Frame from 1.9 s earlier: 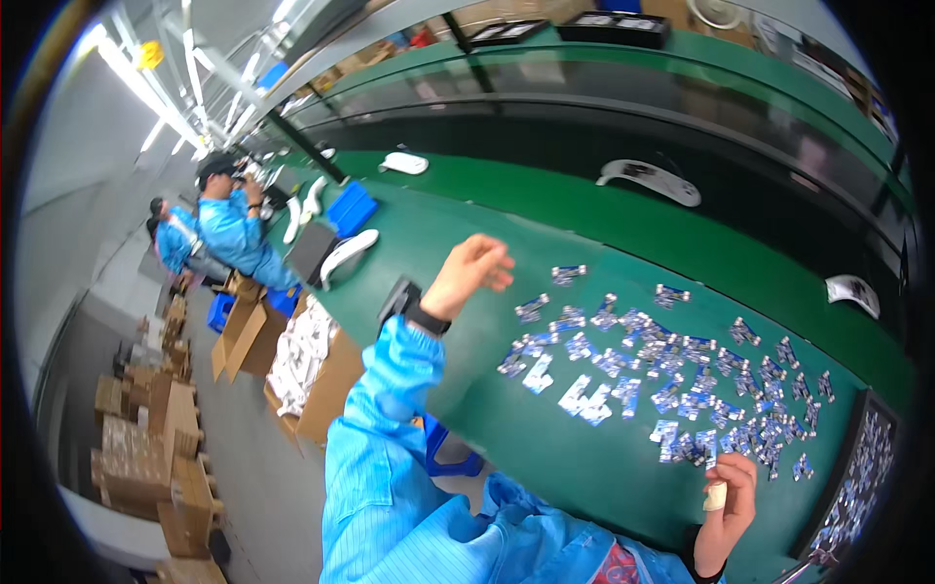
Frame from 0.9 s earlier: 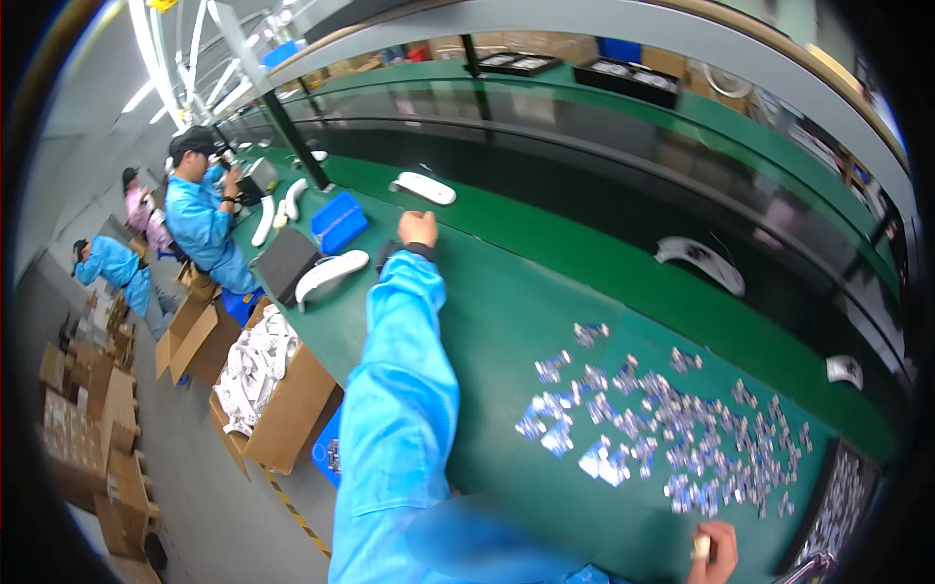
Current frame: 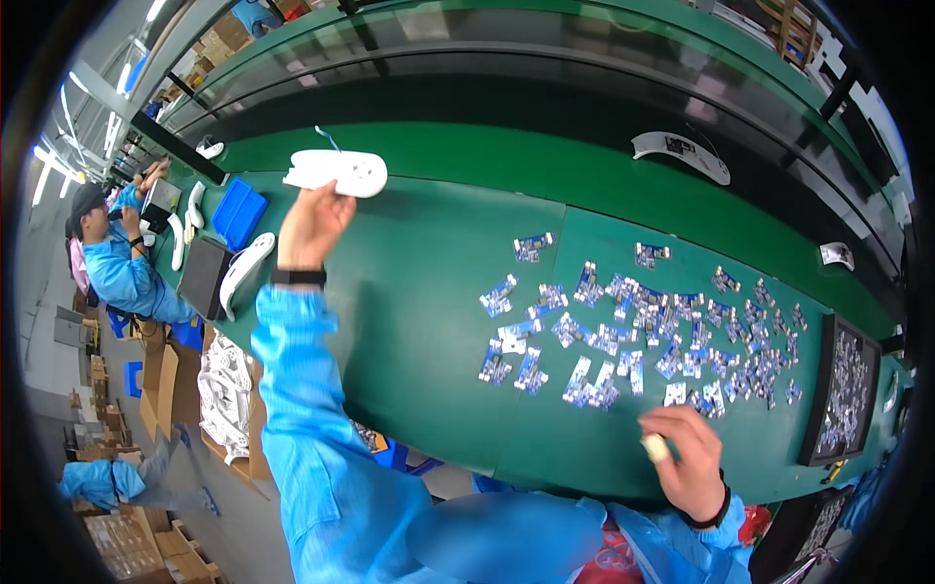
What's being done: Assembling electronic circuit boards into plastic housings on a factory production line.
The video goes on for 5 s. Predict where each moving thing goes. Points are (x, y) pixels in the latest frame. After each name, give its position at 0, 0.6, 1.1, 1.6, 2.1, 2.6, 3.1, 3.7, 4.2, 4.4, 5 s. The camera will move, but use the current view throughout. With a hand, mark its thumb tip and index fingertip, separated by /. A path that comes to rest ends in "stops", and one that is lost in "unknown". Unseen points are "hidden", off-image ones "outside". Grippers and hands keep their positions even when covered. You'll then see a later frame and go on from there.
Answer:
white curved plastic housing: (337, 172) (353, 514) (447, 532) (666, 485) (691, 478) (686, 466) (673, 462) (691, 456) (610, 131) (618, 139) (653, 146)
small blue circuit board: (494, 365) (493, 371) (552, 389) (676, 497) (694, 485) (688, 473) (674, 464) (689, 461) (595, 123) (607, 131) (646, 141)
left hand: (328, 182)/(329, 167) (395, 454)/(404, 411) (479, 489)/(466, 429) (659, 503)/(685, 454) (667, 499)/(693, 450) (672, 489)/(692, 440) (653, 462)/(666, 437) (676, 453)/(687, 428) (579, 115)/(591, 119) (588, 124)/(597, 137) (324, 437)/(324, 436)
right hand: (651, 440)/(651, 423) (518, 365)/(494, 360) (588, 381)/(573, 368) (677, 504)/(687, 486) (684, 501)/(700, 476) (681, 489)/(696, 463) (679, 482)/(691, 461) (698, 459)/(728, 416) (746, 431)/(744, 414) (744, 430)/(740, 411) (710, 456)/(705, 441)

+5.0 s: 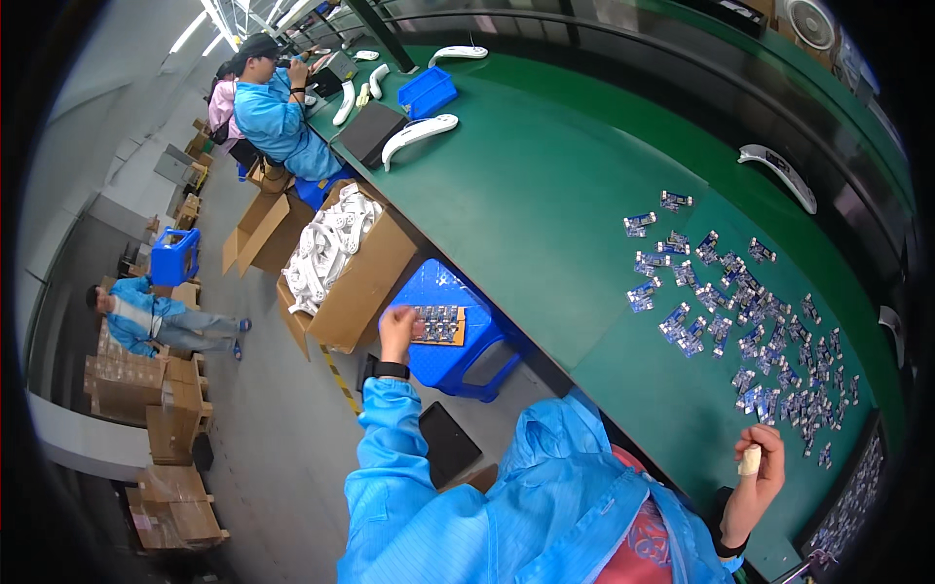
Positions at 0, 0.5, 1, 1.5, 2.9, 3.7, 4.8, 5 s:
panel of blue circuit boards: (434, 324) hidden hidden hidden (733, 480) (736, 489) (691, 574) (689, 575)
left hand: (412, 308)/(411, 309) (531, 295)/(523, 289) (546, 289)/(540, 270) (523, 287)/(520, 250) (732, 513)/(756, 485) (753, 494)/(764, 483) outside outside
right hand: (752, 451)/(754, 431) (675, 469)/(675, 452) (675, 452)/(674, 437) (669, 446)/(666, 432) (727, 565)/(745, 541) (788, 582)/outside outside outside

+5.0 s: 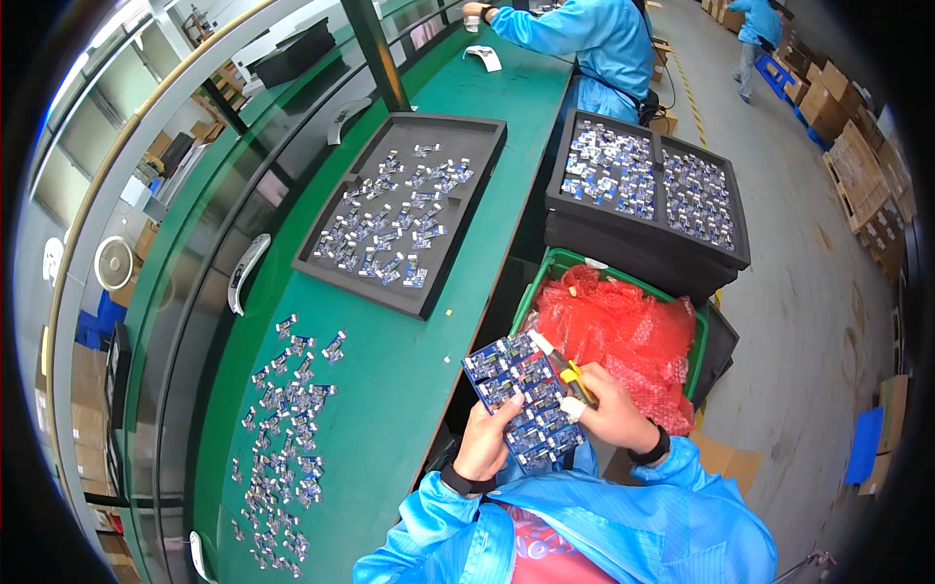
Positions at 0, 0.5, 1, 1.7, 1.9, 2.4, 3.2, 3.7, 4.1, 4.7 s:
panel of blue circuit boards: (523, 401) (529, 384) (535, 372) (542, 359) (539, 357) (535, 346) (545, 343) (577, 368) (579, 345) (553, 353)
yellow-handled pliers: (570, 374) (584, 380) (599, 382) (609, 378) (616, 372) (607, 376) (638, 353) (637, 325) (654, 319) (640, 352)
left hand: (520, 397)/(525, 380) (524, 382)/(530, 363) (526, 365)/(532, 348) (530, 353)/(536, 338) (527, 351)/(531, 334) (527, 340)/(530, 326) (535, 333)/(540, 319) (578, 355)/(584, 345) (530, 343)/(559, 333) (549, 348)/(550, 332)
right hand: (566, 404)/(571, 387) (581, 415)/(581, 403) (603, 416)/(600, 411) (611, 413)/(610, 405) (616, 408)/(614, 400) (604, 407)/(609, 385) (631, 388)/(633, 374) (629, 351)/(621, 353) (647, 340)/(637, 339) (631, 380)/(642, 370)

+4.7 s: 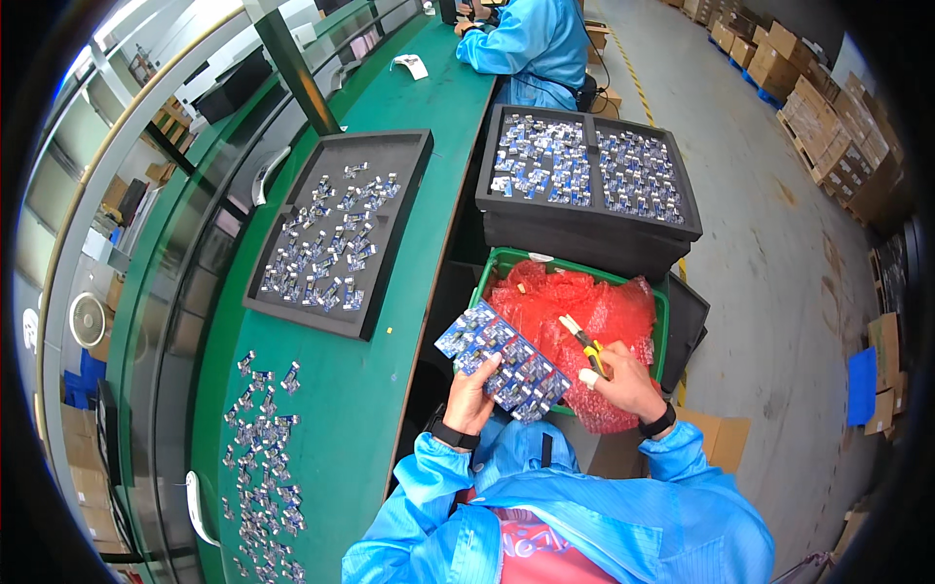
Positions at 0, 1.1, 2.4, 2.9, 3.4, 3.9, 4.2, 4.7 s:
panel of blue circuit boards: (503, 362) (518, 387) (519, 379) (519, 376) (513, 366) (504, 358) (504, 354) (538, 328)
yellow-handled pliers: (590, 349) (565, 362) (569, 366) (568, 366) (572, 374) (593, 370) (593, 391) (629, 346)
left hand: (497, 358)/(497, 342) (519, 380)/(524, 361) (517, 370)/(520, 353) (518, 368)/(520, 352) (511, 359)/(509, 340) (498, 352)/(498, 335) (499, 345)/(497, 330) (528, 336)/(517, 311)
right hand: (586, 378)/(597, 366) (571, 385)/(563, 382) (573, 388)/(571, 387) (567, 391)/(575, 374) (572, 402)/(581, 389) (594, 399)/(592, 391) (600, 416)/(595, 411) (623, 363)/(621, 348)

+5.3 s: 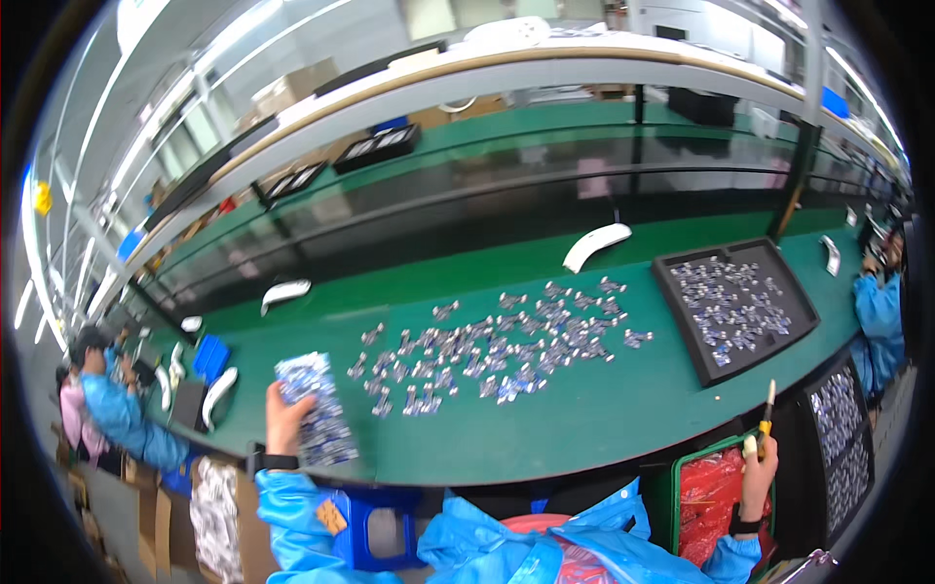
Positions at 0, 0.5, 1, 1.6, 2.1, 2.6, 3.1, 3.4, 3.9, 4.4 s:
white curved plastic housing: (596, 244) (596, 244) (596, 244) (592, 350) (501, 412) (485, 407) (509, 408) (516, 416) (521, 413) (518, 422)
panel of blue circuit boards: (317, 409) (293, 408) stops
yellow-handled pliers: (764, 426) (693, 407) (676, 371) stops
small blue circuit board: (637, 337) (637, 337) (637, 337) (637, 337) (637, 337) (646, 340) (556, 426) (517, 411) (515, 403) (517, 411)
left hand: (311, 399)/(290, 378) (273, 376)/(252, 359) (605, 253)/(591, 225) (538, 386)/(559, 350) (475, 461)/(474, 434) (492, 447)/(494, 400) (528, 448)/(526, 403) (538, 461)/(537, 410) (539, 455)/(540, 411) (513, 432)/(534, 422)
right hand: (749, 443)/(754, 445) (679, 429)/(693, 421) (665, 397)/(684, 381) (625, 405)/(639, 363) (564, 439)/(565, 403) (661, 346)/(658, 338) (577, 440)/(573, 422) (545, 446)/(534, 420) stops

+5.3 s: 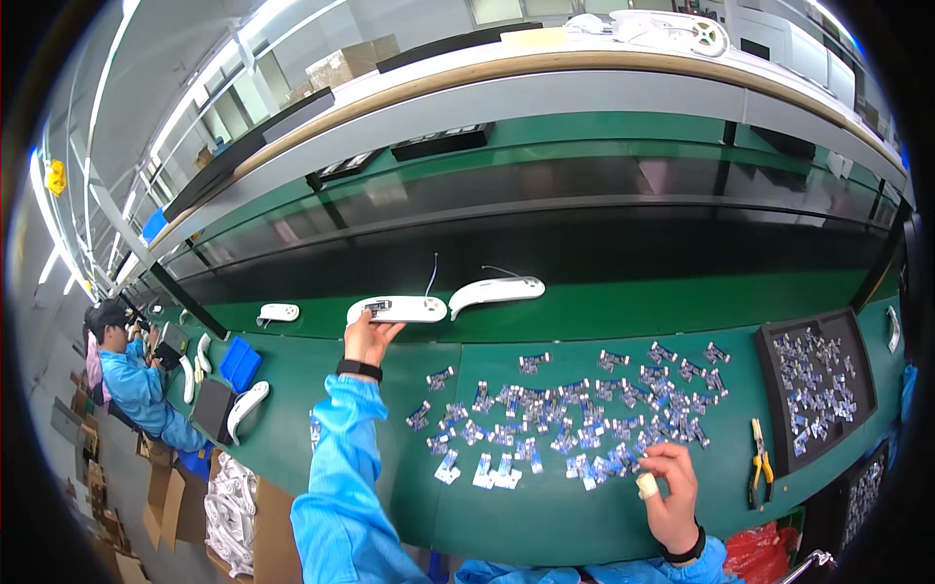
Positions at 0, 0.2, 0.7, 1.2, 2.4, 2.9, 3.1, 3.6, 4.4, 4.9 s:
white curved plastic housing: (397, 310) (401, 296) (424, 290) stops
white curved plastic housing: (497, 293) (497, 293) (497, 293) (489, 291) (576, 517) (570, 509) (570, 508) (574, 508) (457, 272) (466, 269)
small blue circuit board: (378, 307) (385, 293) (414, 287) stops
small blue circuit board: (533, 362) (533, 362) (533, 362) (530, 360) (572, 519) (571, 510) (574, 511) (575, 510) (442, 271) (450, 269)
left hand: (364, 308)/(378, 302) (370, 295)/(380, 292) (485, 295)/(509, 314) (453, 290)/(479, 286) (533, 512)/(576, 494) (559, 513)/(571, 494) (562, 512)/(575, 496) (561, 511)/(574, 498) (429, 271)/(438, 271) (338, 310)/(345, 325)
right hand: (642, 478)/(644, 462) (648, 472)/(644, 462) (651, 449)/(646, 435) (551, 364)/(545, 354) (595, 534)/(585, 516) (587, 524)/(578, 509) (591, 525)/(583, 509) (593, 514)/(591, 500) (659, 461)/(649, 451) (650, 465)/(640, 456)

